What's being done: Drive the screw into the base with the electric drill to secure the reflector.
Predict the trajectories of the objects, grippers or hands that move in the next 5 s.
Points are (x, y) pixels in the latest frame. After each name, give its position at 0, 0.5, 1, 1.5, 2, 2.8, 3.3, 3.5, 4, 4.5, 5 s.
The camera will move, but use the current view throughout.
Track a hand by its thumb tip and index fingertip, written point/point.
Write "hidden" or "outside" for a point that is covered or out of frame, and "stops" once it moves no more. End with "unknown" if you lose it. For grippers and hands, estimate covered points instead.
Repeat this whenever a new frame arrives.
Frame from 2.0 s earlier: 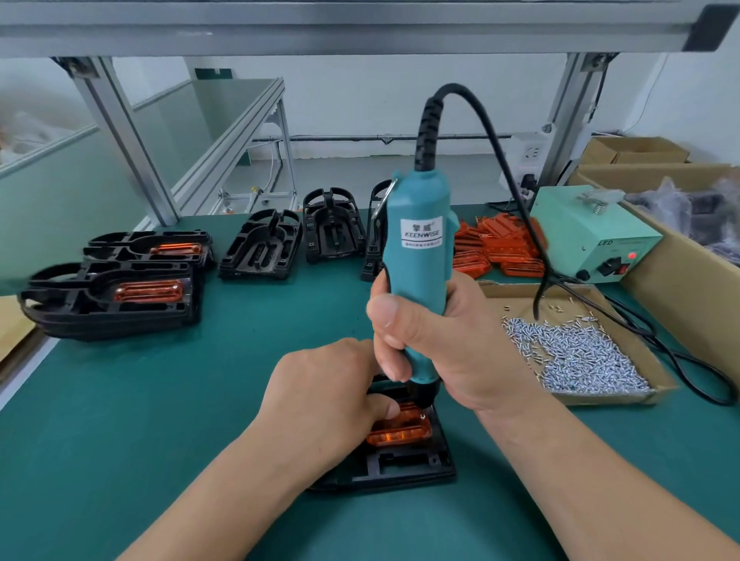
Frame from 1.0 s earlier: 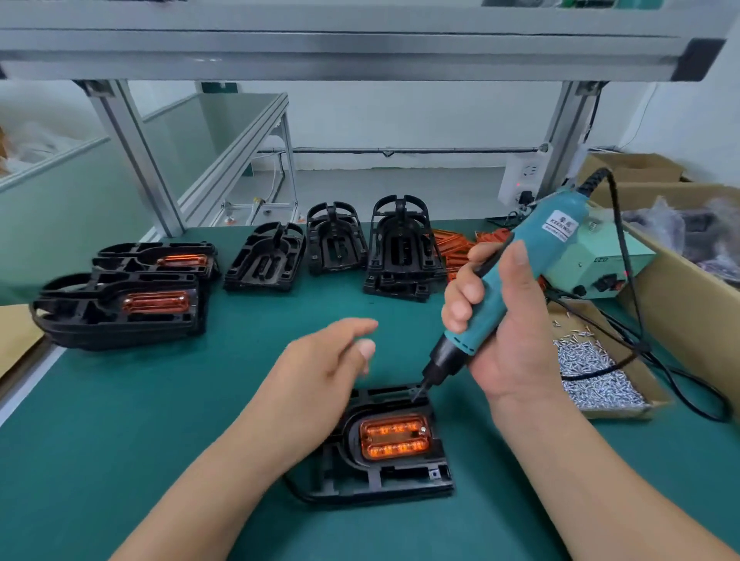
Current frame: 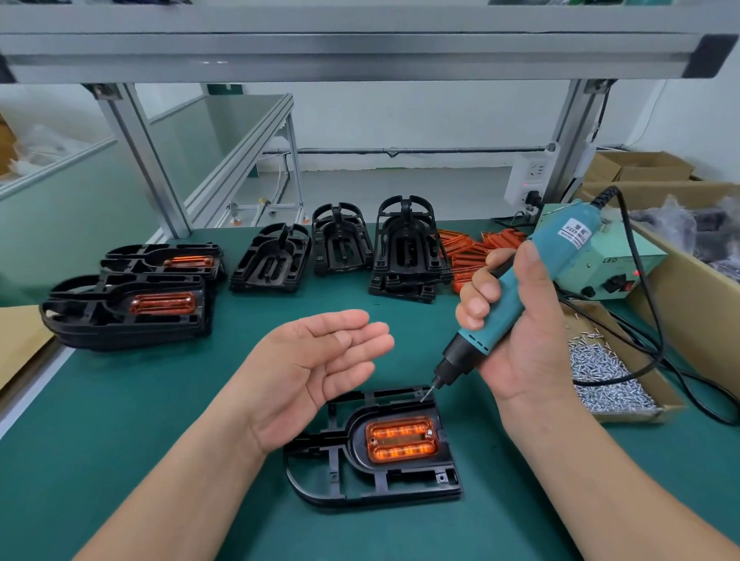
teal electric screwdriver: (517, 296) (530, 290) (538, 289) (540, 288) (537, 283) (493, 300) (456, 304) (444, 304) (392, 301) (386, 307) (365, 313)
small silver screw: hidden (411, 390) (416, 387) (416, 385) (413, 384) (384, 416) (359, 446) (356, 448) (361, 448) (361, 448) (368, 444)
left hand: (351, 338)/(366, 324) (409, 378)/(398, 383) (411, 391)/(417, 383) (415, 391)/(418, 379) (409, 389)/(411, 380) (355, 362)/(366, 353) (363, 415)/(364, 387) (364, 415)/(365, 391) (362, 415)/(358, 406) (358, 416)/(349, 412) (350, 409)/(351, 404)
right hand: (519, 248)/(492, 265) (545, 240)/(509, 258) (563, 237)/(520, 254) (564, 238)/(522, 255) (554, 238)/(509, 254) (502, 258)/(463, 274) (430, 293)/(407, 296) (411, 302)/(390, 300) (340, 314)/(350, 337) (348, 328)/(328, 320) (312, 350)/(336, 361)

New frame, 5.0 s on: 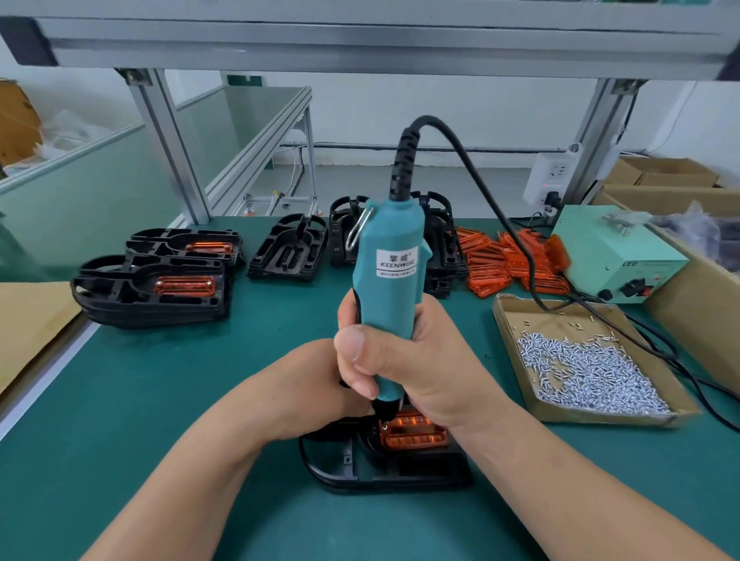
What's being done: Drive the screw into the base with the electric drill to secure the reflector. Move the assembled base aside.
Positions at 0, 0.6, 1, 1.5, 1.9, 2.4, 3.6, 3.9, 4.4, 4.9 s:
teal electric screwdriver: (387, 301) (512, 268) (543, 279) (536, 284) (534, 284) (536, 283) (546, 286) (552, 283) (571, 279) (601, 278)
black base with orange reflector: (385, 441) (384, 437) (393, 435) (318, 384) (184, 373) (132, 370) (157, 373) stops
black plastic base: (439, 235) (439, 235) (439, 235) (439, 235) (439, 235) (439, 235) (421, 253) (417, 316) (423, 375) (425, 396)
small silver screw: (384, 428) (386, 428) (387, 427) hidden hidden hidden (155, 369) stops
left hand: (365, 396)/(366, 391) (376, 396)/(380, 381) (419, 502)/(421, 361) (336, 415)/(341, 317) (181, 400)/(210, 305) (243, 393)/(251, 327) (387, 267)/(372, 245) (395, 335)/(362, 291) (384, 385)/(358, 328) (433, 362)/(448, 335)
right hand: (335, 334)/(357, 347) (535, 239)/(469, 239) (576, 239)/(525, 247) (563, 241)/(517, 253) (563, 239)/(515, 252) (565, 236)/(518, 248) (571, 241)/(531, 252) (581, 237)/(539, 251) (604, 233)/(559, 247) (642, 235)/(593, 245)

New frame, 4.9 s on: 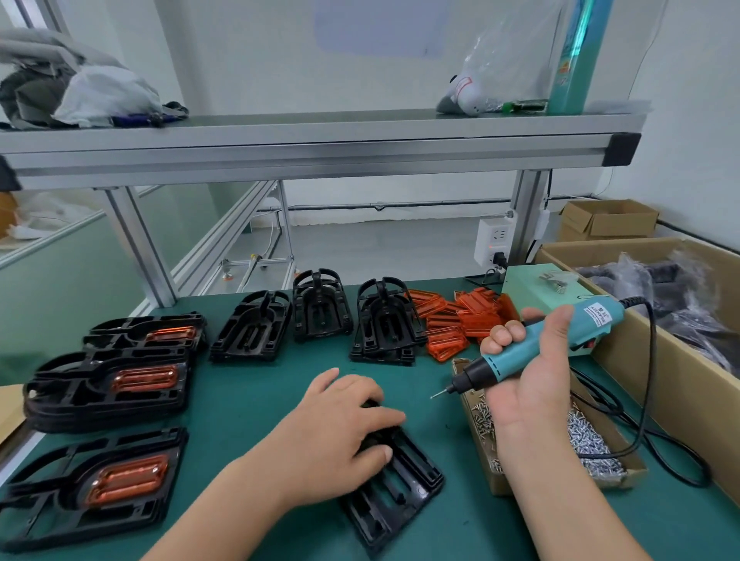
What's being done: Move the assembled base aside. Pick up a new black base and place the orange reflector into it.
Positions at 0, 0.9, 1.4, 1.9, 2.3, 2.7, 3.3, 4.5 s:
teal electric screwdriver: (534, 345) (539, 347) (541, 348) (545, 347) (526, 347) (503, 349) stops
black plastic base: (384, 480) (354, 515) (354, 515) (354, 515) (354, 515) (354, 515) (354, 515) (345, 540)
orange reflector: hidden hidden (453, 335) (448, 318) (372, 415) (349, 458) (353, 489) (368, 527)
left hand: (389, 442)/(405, 409) (442, 323)/(450, 308) (454, 341)/(437, 330) (443, 325)/(430, 324) (382, 431)/(379, 409) (355, 479)/(369, 418) (359, 513)/(380, 462) (375, 513)/(364, 506)
right hand: (561, 304)/(524, 314) (567, 308)/(529, 315) (570, 308)/(532, 315) (574, 307)/(536, 315) (552, 306)/(514, 316) (522, 308)/(487, 320) (512, 311)/(478, 324) (517, 313)/(481, 324)

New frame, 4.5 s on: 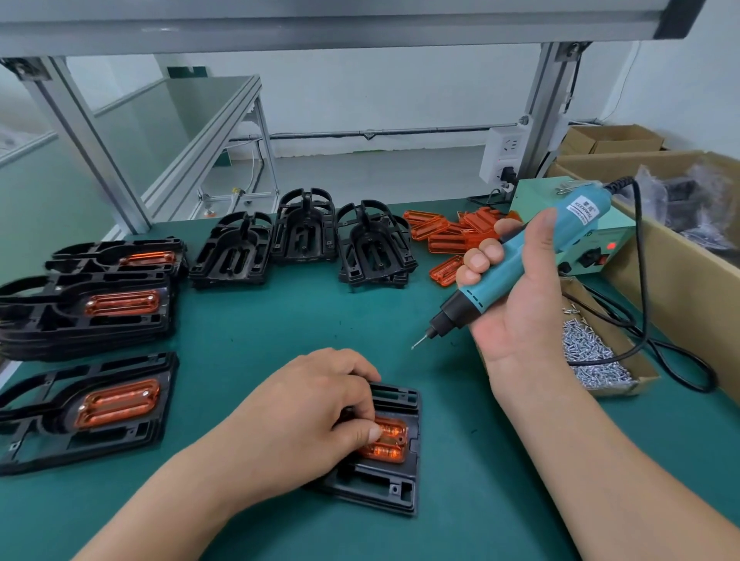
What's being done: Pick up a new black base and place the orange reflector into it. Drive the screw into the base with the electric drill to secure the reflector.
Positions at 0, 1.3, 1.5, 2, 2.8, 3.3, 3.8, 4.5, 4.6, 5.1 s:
teal electric screwdriver: (518, 260) (640, 247) (650, 254) (692, 254) (682, 253) (678, 253) (672, 253) (527, 227) (510, 227) (512, 250)
left hand: (382, 425)/(370, 419) (377, 396)/(366, 376) (409, 349)/(401, 339) (559, 375)/(555, 355) (546, 355)/(545, 349) (538, 359)/(536, 351) (498, 301)/(510, 300) (335, 312)/(337, 311) (341, 320)/(344, 319) (351, 327)/(340, 332)
right hand: (545, 214)/(498, 231) (685, 201)/(626, 217) (696, 207)/(638, 223) outside/(685, 227) (733, 215)/(677, 225) (722, 211)/(671, 222) (716, 212)/(667, 225) (548, 173)/(510, 195) (528, 173)/(492, 195) (533, 200)/(495, 218)

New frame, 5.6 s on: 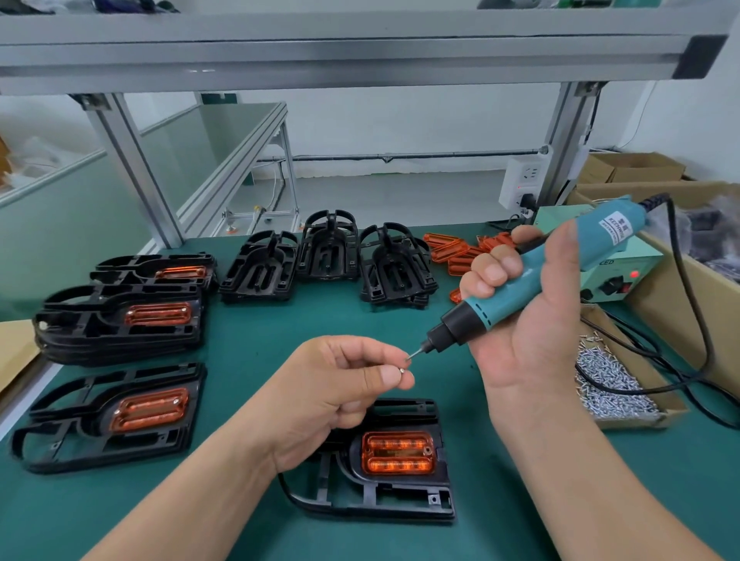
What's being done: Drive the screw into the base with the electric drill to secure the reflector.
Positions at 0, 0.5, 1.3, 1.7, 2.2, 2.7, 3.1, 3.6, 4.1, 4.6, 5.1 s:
teal electric screwdriver: (534, 274) (531, 275) (526, 276) (513, 286) (512, 287) (512, 287) (512, 286) (509, 292) (509, 294) (509, 296) (502, 287)
small silver screw: (402, 370) (400, 368) (397, 368) (394, 364) (393, 365) (392, 365) (395, 370) (396, 372) (394, 367) (398, 372) (426, 411)
left hand: (398, 382)/(404, 370) (397, 381)/(402, 365) (393, 376)/(395, 360) (390, 370)/(395, 355) (391, 367)/(397, 350) (385, 367)/(396, 362) (387, 367)/(396, 374) (385, 368)/(396, 372) (387, 366)/(401, 350) (390, 368)/(412, 357) (399, 420)/(388, 376)
right hand: (559, 228)/(519, 241) (552, 230)/(511, 242) (547, 229)/(503, 247) (531, 237)/(495, 256) (528, 240)/(492, 258) (528, 238)/(495, 258) (513, 240)/(493, 254) (510, 244)/(491, 260) (523, 244)/(496, 263) (526, 242)/(494, 262) (492, 242)/(477, 261)

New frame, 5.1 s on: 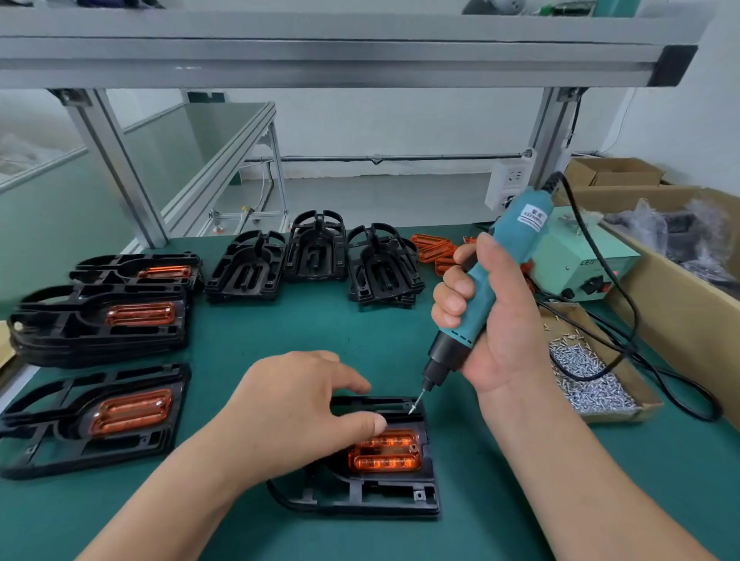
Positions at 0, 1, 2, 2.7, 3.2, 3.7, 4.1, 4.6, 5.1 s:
teal electric screwdriver: (486, 287) (452, 296) (407, 305) (427, 297) (417, 316) (430, 301) (410, 304) (395, 319) (485, 284)
small silver screw: (412, 409) (411, 437) stops
left hand: (385, 418)/(375, 376) (381, 424)/(347, 394) (379, 422)/(343, 392) (383, 420)/(343, 392) (379, 419)/(345, 395) (382, 420)/(346, 388) (379, 420)/(349, 389) (379, 424)/(373, 406) (378, 403)/(358, 372)
right hand: (475, 242)/(461, 261) (417, 280)/(411, 292) (352, 337)/(371, 352) (370, 313)/(393, 333) (354, 353)/(368, 361) (372, 324)/(389, 342) (354, 337)/(377, 353) (346, 361)/(345, 352) (471, 242)/(449, 263)

